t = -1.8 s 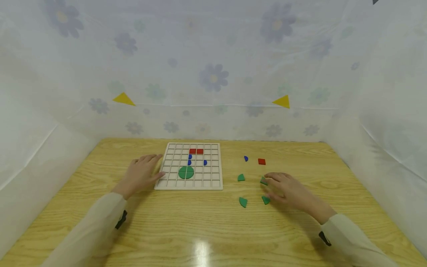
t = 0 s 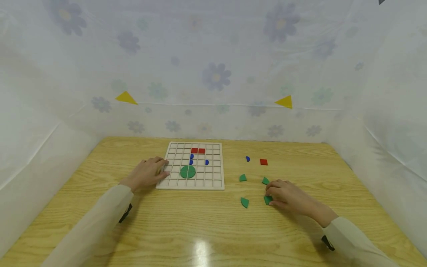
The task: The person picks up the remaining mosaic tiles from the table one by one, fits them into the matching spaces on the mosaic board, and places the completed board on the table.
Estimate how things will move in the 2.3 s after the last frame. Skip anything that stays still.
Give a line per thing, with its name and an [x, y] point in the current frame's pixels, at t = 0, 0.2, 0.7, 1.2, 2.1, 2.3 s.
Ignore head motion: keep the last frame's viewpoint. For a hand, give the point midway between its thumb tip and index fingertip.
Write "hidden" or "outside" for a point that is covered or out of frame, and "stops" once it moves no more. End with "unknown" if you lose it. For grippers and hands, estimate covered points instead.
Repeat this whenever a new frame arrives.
green quarter-circle tile: [268, 200] [268, 199] [268, 196] [260, 188] [235, 179] [231, 178]
right hand: [270, 201] [270, 202] [270, 198] [263, 189] [239, 181] [233, 180]

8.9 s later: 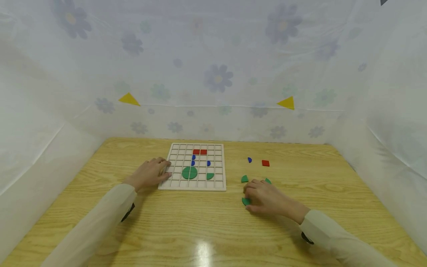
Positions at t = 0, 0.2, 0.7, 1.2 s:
green quarter-circle tile: [246, 202] [245, 199] [238, 190] [230, 180]
right hand: [247, 203] [247, 201] [241, 192] [233, 183]

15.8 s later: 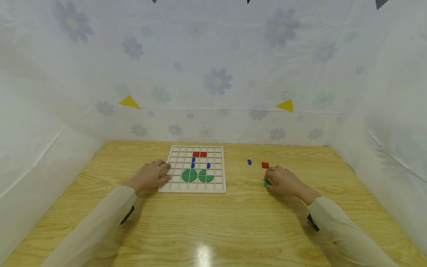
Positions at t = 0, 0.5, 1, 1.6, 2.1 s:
green quarter-circle tile: [267, 183] [265, 179] [252, 176] [235, 172] [219, 170]
right hand: [267, 185] [265, 181] [253, 177] [234, 174] [219, 172]

